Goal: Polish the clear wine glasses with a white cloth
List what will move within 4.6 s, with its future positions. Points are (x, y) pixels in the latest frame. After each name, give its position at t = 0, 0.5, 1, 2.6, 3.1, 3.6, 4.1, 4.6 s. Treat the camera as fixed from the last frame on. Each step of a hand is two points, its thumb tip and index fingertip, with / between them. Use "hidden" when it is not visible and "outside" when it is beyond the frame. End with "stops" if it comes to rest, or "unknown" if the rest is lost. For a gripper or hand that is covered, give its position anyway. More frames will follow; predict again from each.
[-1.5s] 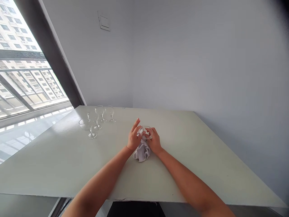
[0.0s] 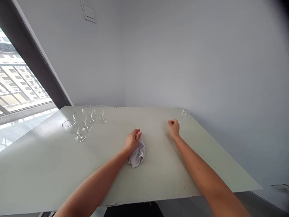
white cloth: (137, 154) (134, 152) (133, 152) (155, 141) (142, 135) (149, 137) (146, 139) (137, 139)
small clear wine glass: (100, 114) (100, 114) (100, 113) (147, 138) (141, 132) (142, 131) (131, 123) (136, 131)
left hand: (141, 134)/(140, 131) (121, 125)/(119, 123) (105, 115)/(103, 115) (141, 143)/(142, 138) (135, 143)/(136, 140) (134, 135)/(136, 136) (125, 130)/(126, 124) (131, 134)/(132, 126)
right hand: (168, 122)/(168, 124) (139, 138)/(141, 138) (137, 140)/(138, 140) (152, 128)/(150, 133) (140, 137)/(139, 136) (159, 124)/(148, 132) (152, 127)/(152, 130) (143, 136)/(140, 128)

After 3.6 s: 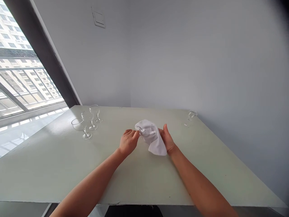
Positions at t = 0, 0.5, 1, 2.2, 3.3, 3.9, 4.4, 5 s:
white cloth: (152, 137) (150, 138) (139, 138) (145, 141) (145, 147) (151, 124) (146, 137) (139, 140)
small clear wine glass: (145, 131) (135, 123) (140, 131) (144, 134) (141, 143) (136, 129) (143, 141) (138, 133)
left hand: (138, 135)/(139, 136) (129, 129)/(130, 124) (135, 133)/(136, 126) (140, 134)/(141, 131) (137, 143)/(133, 150) (135, 134)/(138, 137) (139, 147)/(141, 145) (137, 141)/(135, 144)
right hand: (164, 124)/(152, 132) (156, 128)/(156, 131) (147, 136)/(144, 128) (150, 132)/(146, 134) (148, 150)/(144, 150) (148, 136)/(145, 130) (147, 134)/(144, 136) (143, 137)/(137, 136)

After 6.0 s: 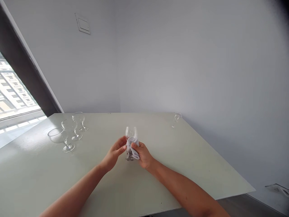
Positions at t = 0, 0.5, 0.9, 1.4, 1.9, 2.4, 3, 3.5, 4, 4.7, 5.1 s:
white cloth: (133, 148) (129, 156) (125, 147) (129, 154) (128, 162) (127, 170) (127, 170) (127, 170) (127, 170) (123, 171) (124, 170)
small clear wine glass: (131, 138) (121, 142) (112, 141) (115, 139) (111, 139) (110, 140) (157, 121) (170, 119) stops
left hand: (127, 146)/(130, 138) (126, 146)/(129, 141) (119, 140)/(119, 140) (121, 140)/(121, 138) (121, 141)/(115, 135) (120, 141)/(112, 134) (135, 157)/(136, 149) (135, 156)/(135, 150) (120, 139)/(123, 140) unknown
right hand: (132, 144)/(130, 146) (127, 152)/(126, 154) (126, 158)/(122, 150) (129, 150)/(127, 147) unknown

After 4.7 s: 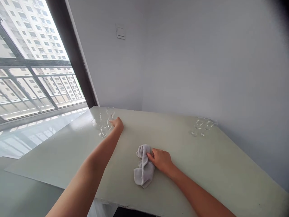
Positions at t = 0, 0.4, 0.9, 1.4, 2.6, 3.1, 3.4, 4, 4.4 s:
white cloth: (144, 166) (146, 164) (151, 163) (162, 150) (160, 154) (162, 150) (160, 155) (160, 149) (159, 155)
small clear wine glass: (113, 113) (113, 113) (140, 123) (137, 128) (148, 138) (156, 142) (153, 151) (155, 144) (154, 142)
right hand: (148, 153)/(153, 157) (150, 153)/(153, 154) (145, 163)/(146, 154) (165, 140)/(167, 133) (158, 146)/(156, 136) (157, 146)/(154, 145) (161, 162)/(155, 156) (159, 151)/(156, 147) (159, 146)/(156, 145)

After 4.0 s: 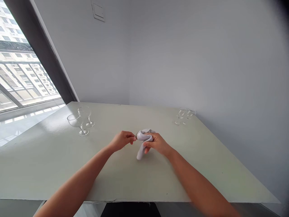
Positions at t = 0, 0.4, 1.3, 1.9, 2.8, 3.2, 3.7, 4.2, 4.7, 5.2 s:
white cloth: (144, 140) (143, 145) (145, 144) (147, 134) (145, 137) (146, 132) (142, 131) (142, 140) (135, 148) (147, 129)
small clear wine glass: (140, 136) (140, 134) (141, 134) (140, 139) (144, 142) (145, 136) (144, 129) (146, 127) (133, 133) (123, 128)
left hand: (136, 138)/(135, 142) (135, 137)/(137, 133) (135, 138)/(138, 133) (137, 140)/(135, 146) (139, 144)/(139, 142) (139, 141)/(140, 135) (138, 143)/(138, 128) (139, 139)/(140, 133) (140, 137)/(141, 135) (130, 129)/(129, 128)
right hand: (144, 143)/(141, 139) (145, 138)/(142, 137) (145, 137)/(144, 137) (150, 139)/(142, 138) (147, 133)/(142, 135) (152, 128)/(148, 130) (143, 137)/(140, 130) (147, 134)/(143, 136) (141, 138)/(137, 139) (151, 131)/(148, 130)

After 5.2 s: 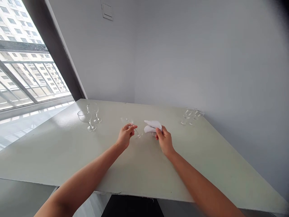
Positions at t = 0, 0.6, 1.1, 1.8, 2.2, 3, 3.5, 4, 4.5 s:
white cloth: (153, 127) (143, 139) (140, 155) (137, 158) (137, 158) (137, 158) (136, 151) (151, 137) (150, 133)
small clear wine glass: (130, 125) (133, 126) (135, 128) (143, 127) (176, 116) stops
left hand: (135, 126)/(134, 125) (138, 126)/(141, 129) (144, 134)/(143, 133) (144, 135)/(141, 126) (144, 139)/(145, 136) (137, 129)/(138, 130) (131, 124)/(132, 126) (137, 140)/(139, 132) (132, 131)/(136, 126)
right hand: (156, 129)/(154, 128) (146, 139)/(146, 137) (145, 137)/(142, 142) (144, 133)/(143, 132) (171, 121)/(171, 122) (169, 125)/(168, 125) (137, 150)/(135, 149) (161, 129)/(159, 126) (165, 127)/(162, 122)

